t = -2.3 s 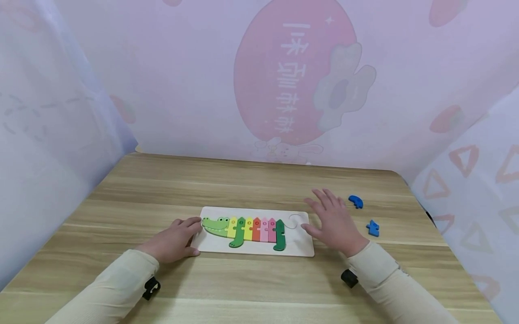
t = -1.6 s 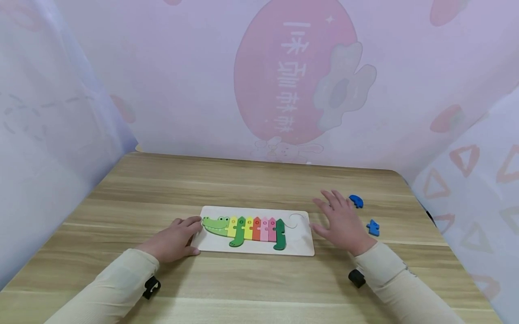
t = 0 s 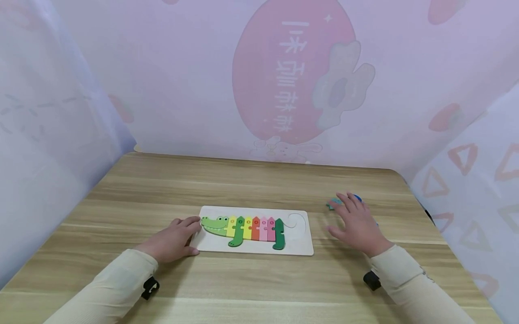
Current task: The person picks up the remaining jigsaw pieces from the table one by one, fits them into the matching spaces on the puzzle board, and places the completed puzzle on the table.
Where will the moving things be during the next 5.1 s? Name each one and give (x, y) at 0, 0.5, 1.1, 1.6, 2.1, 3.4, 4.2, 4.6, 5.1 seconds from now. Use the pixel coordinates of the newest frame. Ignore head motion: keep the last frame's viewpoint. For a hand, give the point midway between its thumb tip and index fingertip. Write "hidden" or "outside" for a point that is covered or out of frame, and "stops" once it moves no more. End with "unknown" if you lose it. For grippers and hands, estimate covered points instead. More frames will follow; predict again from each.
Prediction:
right hand: (318, 213) (322, 215) (328, 217) (331, 219) (337, 222) (348, 223) (354, 223) stops

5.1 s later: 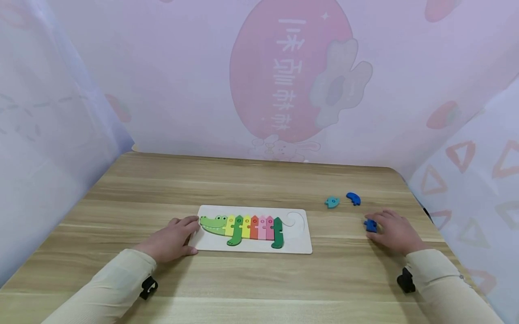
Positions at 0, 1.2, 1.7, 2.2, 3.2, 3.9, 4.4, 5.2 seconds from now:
medium blue tabbed puzzle piece: (371, 225) (371, 226) (370, 225) (369, 223) (364, 218) (359, 214) (356, 212) (347, 211)
right hand: (354, 225) (355, 226) (355, 226) (354, 223) (349, 218) (344, 214) (341, 211) (333, 211)

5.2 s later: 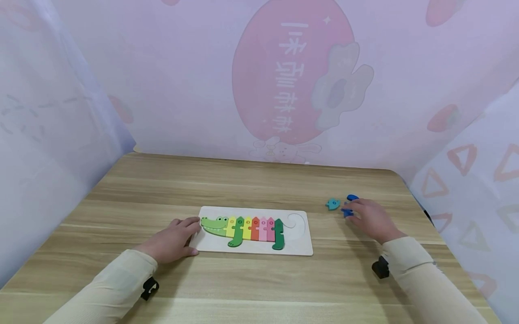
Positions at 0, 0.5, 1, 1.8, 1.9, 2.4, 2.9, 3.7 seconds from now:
medium blue tabbed puzzle piece: (348, 212) (344, 213) (340, 212) (335, 212) (334, 212) (330, 212) (328, 213) (322, 212)
right hand: (334, 212) (330, 212) (326, 212) (321, 212) (321, 212) (317, 212) (314, 212) (309, 213)

